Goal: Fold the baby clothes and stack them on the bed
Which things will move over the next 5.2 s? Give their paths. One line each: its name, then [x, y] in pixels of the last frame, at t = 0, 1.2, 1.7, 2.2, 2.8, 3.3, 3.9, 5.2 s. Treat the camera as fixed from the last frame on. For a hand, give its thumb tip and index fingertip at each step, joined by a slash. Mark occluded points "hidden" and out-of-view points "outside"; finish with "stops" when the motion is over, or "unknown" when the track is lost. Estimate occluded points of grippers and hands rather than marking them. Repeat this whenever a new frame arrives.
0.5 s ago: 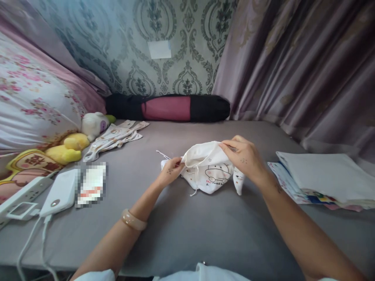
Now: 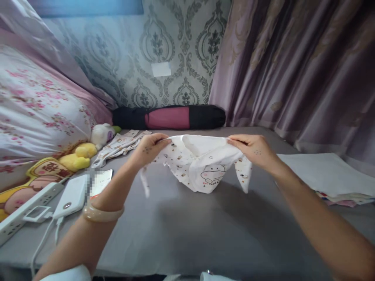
white printed baby shirt: [198, 162] [201, 138] [199, 150] [199, 136] [199, 152] [199, 180] [196, 187] [197, 167]
left hand: [172, 141]/[171, 144] [176, 125]/[172, 125] [179, 122]/[176, 124] [172, 117]/[172, 120] [167, 128]/[168, 128] unknown
right hand: [229, 140]/[225, 139] [230, 125]/[229, 128] [234, 122]/[231, 124] [233, 115]/[231, 118] [235, 128]/[231, 128] [251, 129]/[247, 128] [214, 157]/[213, 159] [221, 149]/[223, 157]

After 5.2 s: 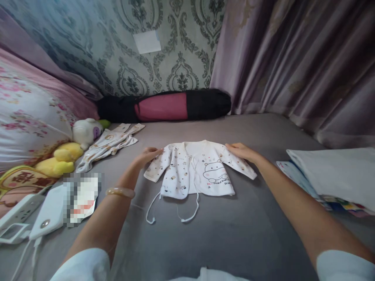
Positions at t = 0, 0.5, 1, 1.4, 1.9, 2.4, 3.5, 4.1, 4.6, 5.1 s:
left hand: [166, 150]/[161, 156] [152, 171]/[147, 173] [138, 153]/[139, 150] [140, 156]/[130, 152] [163, 196]/[164, 187] [158, 191]/[161, 185] [185, 188]/[186, 187] [193, 181]/[198, 180] [186, 175]/[187, 173] [187, 180]/[190, 170]
right hand: [225, 145]/[227, 154] [249, 164]/[250, 168] [252, 149]/[251, 147] [253, 154]/[261, 145] [229, 192]/[228, 180] [229, 189]/[229, 179] [199, 180]/[198, 181] [198, 167]/[197, 168] [191, 181]/[187, 183] [211, 176]/[214, 162]

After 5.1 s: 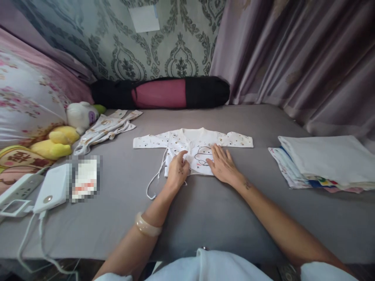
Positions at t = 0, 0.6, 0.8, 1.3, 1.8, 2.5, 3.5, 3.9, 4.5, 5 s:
left hand: [185, 162]/[188, 153] [189, 162]/[190, 163] [191, 164]/[192, 162] [189, 165]/[185, 153] [189, 162]/[186, 159] [185, 164]/[185, 161] [196, 165]/[194, 156] [191, 163]/[186, 153] stops
right hand: [208, 159]/[211, 147] [208, 159]/[212, 168] [193, 138]/[192, 143] [189, 140]/[188, 141] [195, 136]/[192, 136] [192, 141]/[191, 138] [201, 135]/[204, 130] [182, 129]/[180, 128] [185, 128]/[182, 128] [196, 137]/[201, 130]

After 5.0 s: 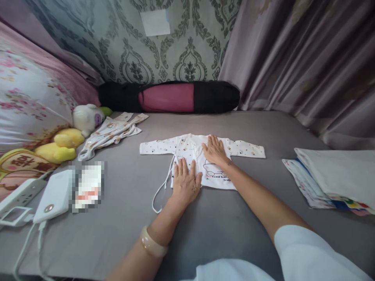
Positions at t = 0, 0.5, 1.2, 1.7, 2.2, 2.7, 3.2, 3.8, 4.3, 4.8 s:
left hand: [200, 174]/[194, 161] [174, 169]/[173, 169] [179, 173]/[177, 166] [208, 178]/[205, 165] [220, 155]/[224, 153] [228, 151]/[226, 143] [228, 152]/[224, 142] [231, 155]/[225, 140] [217, 151]/[213, 140] [195, 155]/[193, 147]
right hand: [204, 144]/[209, 137] [209, 163]/[209, 152] [209, 174]/[208, 160] [214, 173]/[217, 159] [227, 152]/[226, 143] [255, 151]/[256, 146] [262, 142]/[259, 142] [251, 135]/[252, 131] [232, 137]/[231, 132] unknown

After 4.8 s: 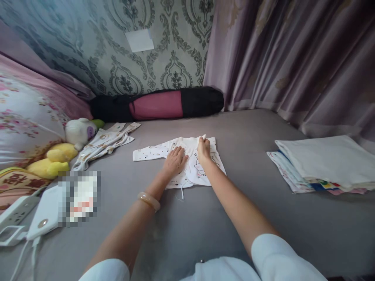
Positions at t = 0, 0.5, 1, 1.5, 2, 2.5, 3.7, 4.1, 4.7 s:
left hand: [186, 156]/[184, 150] [180, 156]/[182, 146] [180, 156]/[184, 151] [180, 156]/[184, 151] [181, 157]/[184, 151] [181, 157]/[185, 151] [144, 154]/[140, 154] unknown

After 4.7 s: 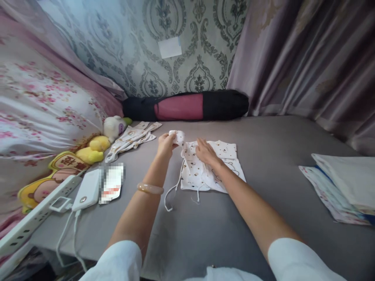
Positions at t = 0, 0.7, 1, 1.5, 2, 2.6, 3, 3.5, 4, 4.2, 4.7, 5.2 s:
left hand: [178, 132]/[175, 134] [199, 137]/[201, 138] [210, 149]/[210, 142] [216, 154]/[216, 145] [209, 148]/[206, 141] [203, 158]/[198, 149] [207, 181]/[204, 167] [181, 173]/[179, 166] [188, 181]/[182, 175] [189, 181]/[182, 172] [187, 183]/[187, 182] [184, 180]/[183, 177]
right hand: [197, 147]/[197, 140] [220, 163]/[221, 153] [220, 163]/[222, 153] [220, 163]/[221, 153] [220, 163]/[221, 153] [220, 164]/[220, 154] [214, 177]/[211, 165] [238, 170]/[234, 164] [242, 180]/[242, 180] [241, 183]/[242, 177] [244, 189]/[240, 188] [251, 184]/[245, 181]

